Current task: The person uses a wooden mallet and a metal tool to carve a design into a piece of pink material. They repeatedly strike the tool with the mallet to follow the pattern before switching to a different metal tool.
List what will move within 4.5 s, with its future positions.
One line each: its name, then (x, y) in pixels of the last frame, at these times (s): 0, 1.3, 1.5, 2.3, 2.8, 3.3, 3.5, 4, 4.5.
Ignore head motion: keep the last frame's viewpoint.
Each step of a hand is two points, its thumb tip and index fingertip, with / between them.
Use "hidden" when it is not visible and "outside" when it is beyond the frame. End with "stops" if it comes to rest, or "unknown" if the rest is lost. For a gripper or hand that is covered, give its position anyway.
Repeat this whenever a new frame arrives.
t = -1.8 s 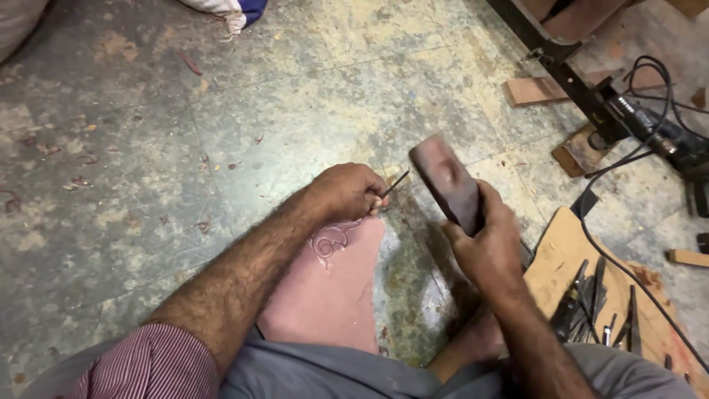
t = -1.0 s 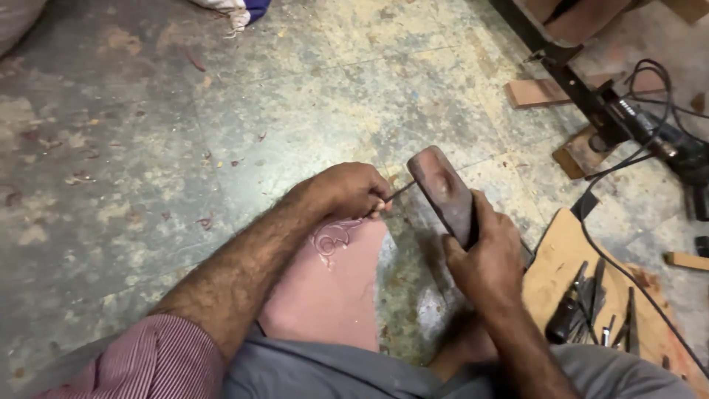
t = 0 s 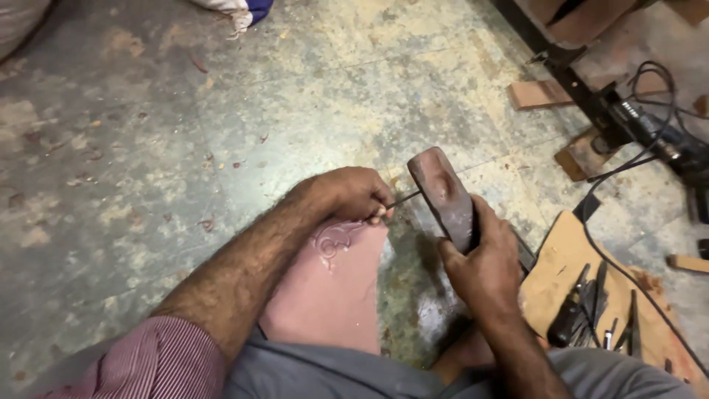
dark wooden mallet: (445, 196) (445, 208) (454, 198) (449, 171) (433, 168) (439, 167) (441, 170) (441, 171) (445, 178)
thin metal carving chisel: (395, 204) (393, 210) (376, 168) (376, 177) (385, 180) (389, 183) (393, 185) (394, 189) (396, 198)
left hand: (381, 215)/(383, 220) (380, 217)/(383, 221) (372, 187)/(372, 192) (370, 190)/(380, 187) (374, 187)/(383, 192) (375, 197)/(383, 197) (375, 201)/(386, 199) (376, 201)/(388, 203) (379, 208)/(388, 210)
right hand: (443, 244)/(479, 198) (430, 244)/(466, 212) (438, 234)/(473, 207) (436, 214)/(467, 179) (445, 215)/(457, 156) (443, 214)/(464, 156) (447, 216)/(464, 160) (441, 218)/(464, 163) (433, 220)/(468, 175)

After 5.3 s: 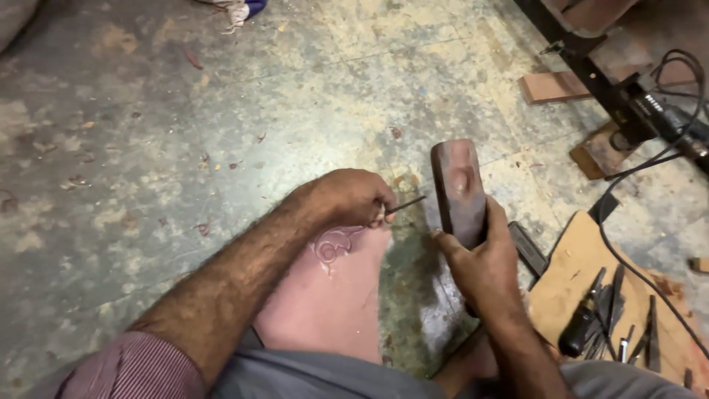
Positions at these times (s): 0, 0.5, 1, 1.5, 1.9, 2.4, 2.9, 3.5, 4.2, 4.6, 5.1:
dark wooden mallet: (460, 194) (448, 204) (450, 202) (457, 192) (451, 199) (454, 208) (456, 202) (454, 211) stops
thin metal carving chisel: (398, 207) (399, 212) (388, 195) (398, 201) (400, 210) (405, 211) stops
right hand: (438, 234)/(479, 193) (432, 247)/(472, 206) (434, 243)/(466, 205) (438, 235)/(477, 196) (434, 238)/(470, 202) (434, 245)/(470, 215) (434, 239)/(477, 209) (436, 247)/(475, 216) (430, 250)/(472, 214) (433, 252)/(472, 213) (437, 251)/(474, 212)

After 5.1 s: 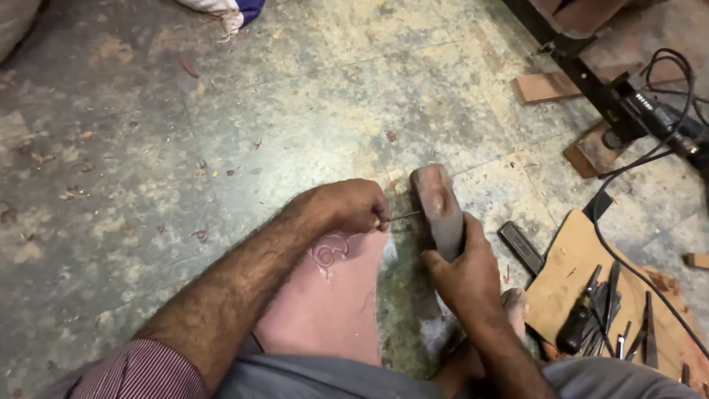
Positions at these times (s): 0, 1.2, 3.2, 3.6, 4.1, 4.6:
dark wooden mallet: (440, 212) (426, 214) (431, 192) (416, 232) (422, 232) (422, 232)
thin metal carving chisel: (394, 218) (376, 203) hidden hidden hidden (374, 256)
left hand: (372, 228)/(381, 228) (378, 191)/(382, 200) unknown
right hand: (427, 253)/(463, 213) (417, 248)/(449, 220) (406, 239)/(433, 221) (408, 300)/(435, 270) (451, 291)/(461, 261) (427, 265)/(434, 244)

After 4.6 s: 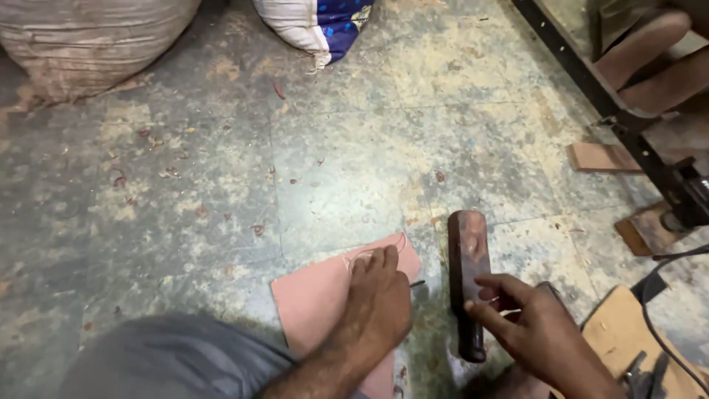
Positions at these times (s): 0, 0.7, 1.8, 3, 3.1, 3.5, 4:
thin metal carving chisel: (414, 285) (340, 219) (290, 268) (271, 165) (269, 158) (356, 214) hidden
pink carved board: (336, 309) (336, 309) (345, 327) (370, 289) stops
left hand: (399, 300)/(392, 290) (333, 230)/(322, 242) (280, 278)/(273, 275) (264, 180)/(278, 191) (261, 176)/(276, 186) (341, 225)/(340, 244) unknown
right hand: (468, 305)/(478, 286) (474, 304)/(479, 292) (385, 394)/outside (330, 271)/(367, 256) (300, 288)/(332, 271) (372, 306)/(380, 283) outside

